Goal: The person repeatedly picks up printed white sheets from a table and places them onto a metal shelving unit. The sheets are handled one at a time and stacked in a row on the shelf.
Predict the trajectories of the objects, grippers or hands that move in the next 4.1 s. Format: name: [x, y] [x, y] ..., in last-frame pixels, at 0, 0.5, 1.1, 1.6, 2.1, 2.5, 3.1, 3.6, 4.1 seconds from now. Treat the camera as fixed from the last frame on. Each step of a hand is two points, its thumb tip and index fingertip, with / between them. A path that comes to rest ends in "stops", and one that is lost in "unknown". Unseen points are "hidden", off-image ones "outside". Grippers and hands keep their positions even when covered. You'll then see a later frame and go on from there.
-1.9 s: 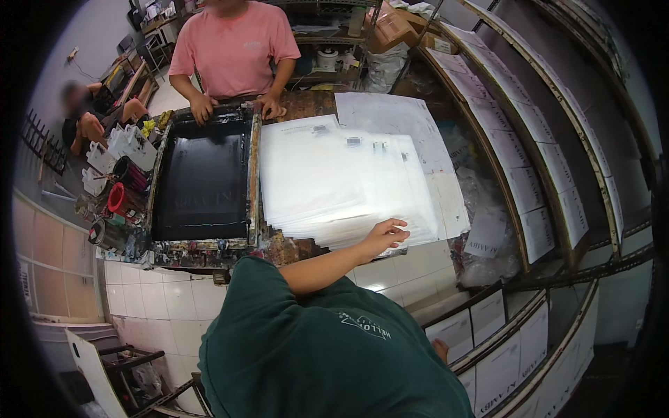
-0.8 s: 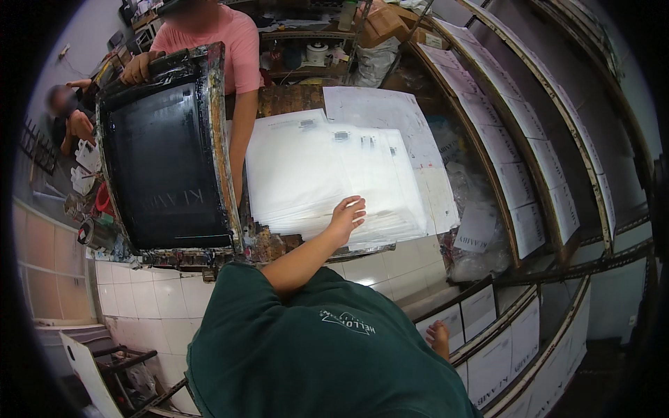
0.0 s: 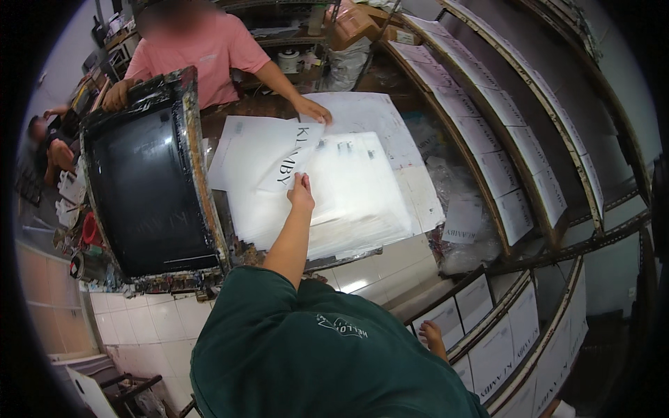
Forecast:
white sheet printed KLAMBY: [267, 155] [383, 184] [492, 263] outside outside outside outside outside outside
left hand: [298, 172]/[302, 175] [432, 198]/[436, 202] [393, 344]/[404, 340] [353, 354]/[356, 346] [339, 328]/[341, 320] [341, 335]/[342, 326] [342, 337]/[343, 328] [368, 325]/[371, 318] [401, 293]/[405, 284]
right hand: [423, 325]/[424, 322] [451, 198]/[452, 197] [533, 271]/[537, 256] unknown

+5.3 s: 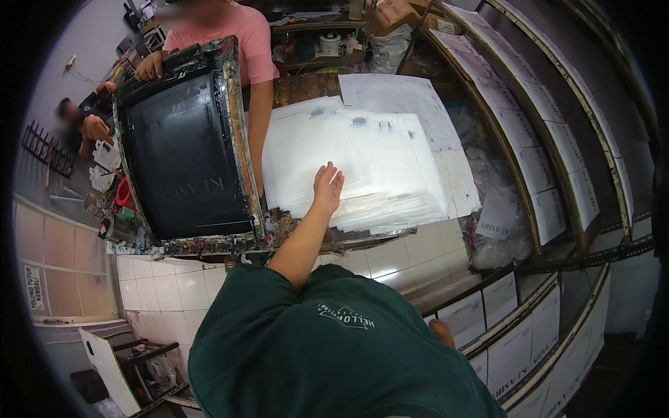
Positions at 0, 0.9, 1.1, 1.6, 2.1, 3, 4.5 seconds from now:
white sheet printed KLAMBY: hidden [320, 129] [386, 141] [465, 231] outside outside outside
left hand: [331, 166]/[327, 166] [349, 141]/[354, 145] [409, 156]/[416, 163] [475, 262]/[484, 269] [346, 374]/[362, 375] [318, 329]/[333, 319] [420, 293]/[428, 282]
right hand: [429, 322]/[430, 320] [442, 291]/[445, 287] [446, 207]/[446, 203] [498, 241]/[500, 241] unknown

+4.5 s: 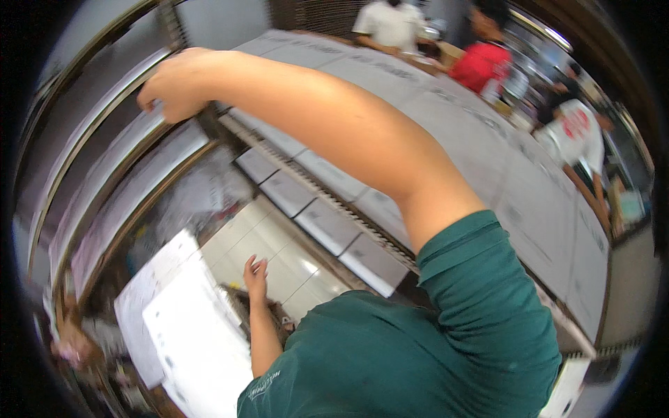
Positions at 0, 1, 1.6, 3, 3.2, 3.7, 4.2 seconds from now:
white sheet printed KLAMBY: hidden hidden hidden hidden outside [193, 403] [166, 265]
left hand: [264, 261]/[254, 256] [208, 317]/[206, 326] [215, 344]/[214, 350] [221, 383]/[229, 384] [223, 389]/[229, 388] [186, 370]/[185, 363] [187, 267]/[196, 249]
right hand: [172, 111]/[151, 111] [288, 227]/[287, 225] [289, 232]/[288, 232] [285, 226]/[286, 225] [288, 222]/[289, 221] [259, 228]/[256, 227] [175, 240]/[176, 232]

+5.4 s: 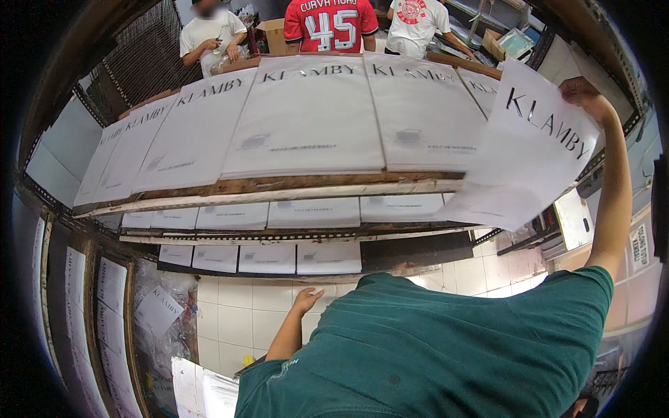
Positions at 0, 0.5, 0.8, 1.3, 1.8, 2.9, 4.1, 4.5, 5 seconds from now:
white sheet printed KLAMBY: [523, 152] [514, 127] [496, 124] [490, 124] [493, 124] hidden hidden hidden hidden
left hand: [324, 292]/[315, 290] [343, 288]/[334, 292] [339, 305]/[334, 309] [341, 311]/[335, 315] [331, 307]/[325, 310] [248, 399]/[247, 399] outside outside outside
right hand: [568, 100]/[563, 95] [507, 72]/[505, 71] [489, 72]/[486, 71] [481, 74]/[476, 73] [465, 52]/[459, 47] [212, 297]/[215, 298] [175, 305]/[178, 305] [159, 312]/[161, 313] [179, 388]/[184, 391]

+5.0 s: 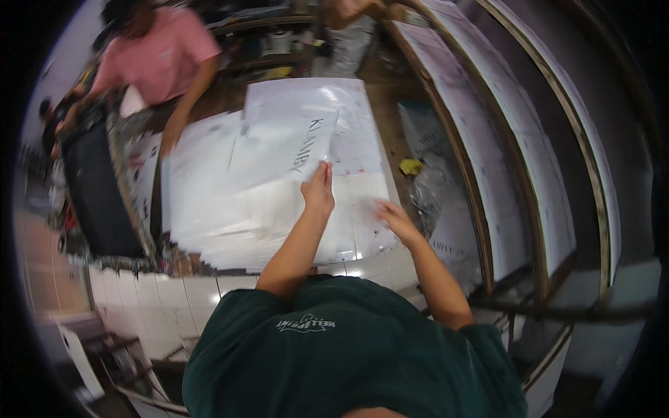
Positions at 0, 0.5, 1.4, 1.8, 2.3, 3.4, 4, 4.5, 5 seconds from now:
white sheet printed KLAMBY: [287, 146] [436, 200] [470, 376] [463, 381] [461, 381] [477, 376] stops
left hand: [323, 164]/[320, 163] [397, 293]/[402, 290] [366, 330]/[367, 327] [379, 329]/[378, 326] [379, 327]/[379, 325] [411, 324]/[416, 317] [375, 292]/[383, 270] [304, 218]/[298, 207] [215, 206]/[213, 207]
right hand: [378, 211]/[374, 204] [441, 232]/[447, 216] outside/[477, 416] outside outside [490, 400]/[491, 402] [422, 295]/[426, 287] [414, 299]/[413, 295] [416, 282]/[415, 279]

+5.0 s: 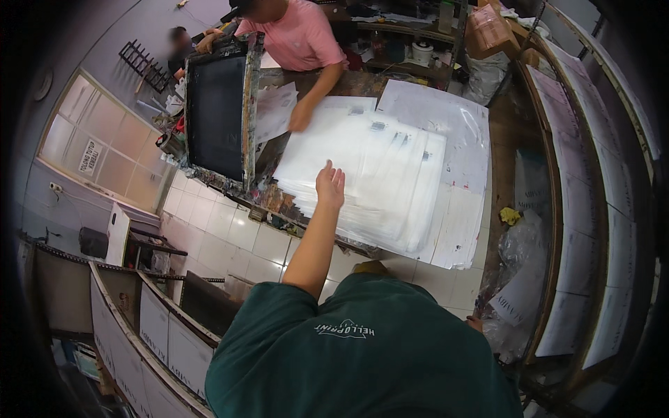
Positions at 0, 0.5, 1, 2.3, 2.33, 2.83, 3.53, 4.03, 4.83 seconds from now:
white sheet printed KLAMBY: [272, 112] [350, 118] [437, 210] outside outside outside hidden hidden hidden
left hand: [328, 161]/[324, 164] [371, 143]/[368, 140] [428, 242]/[433, 222] [338, 314]/[342, 306] [338, 314]/[342, 306] [345, 320]/[348, 314] [384, 272]/[398, 261] [348, 197]/[355, 191] [349, 193]/[355, 188]
right hand: [467, 320]/[467, 317] [469, 316]/[474, 310] [457, 246]/[468, 249] outside outside outside [402, 329]/[411, 323] [439, 333]/[442, 330] [404, 347]/[409, 344]

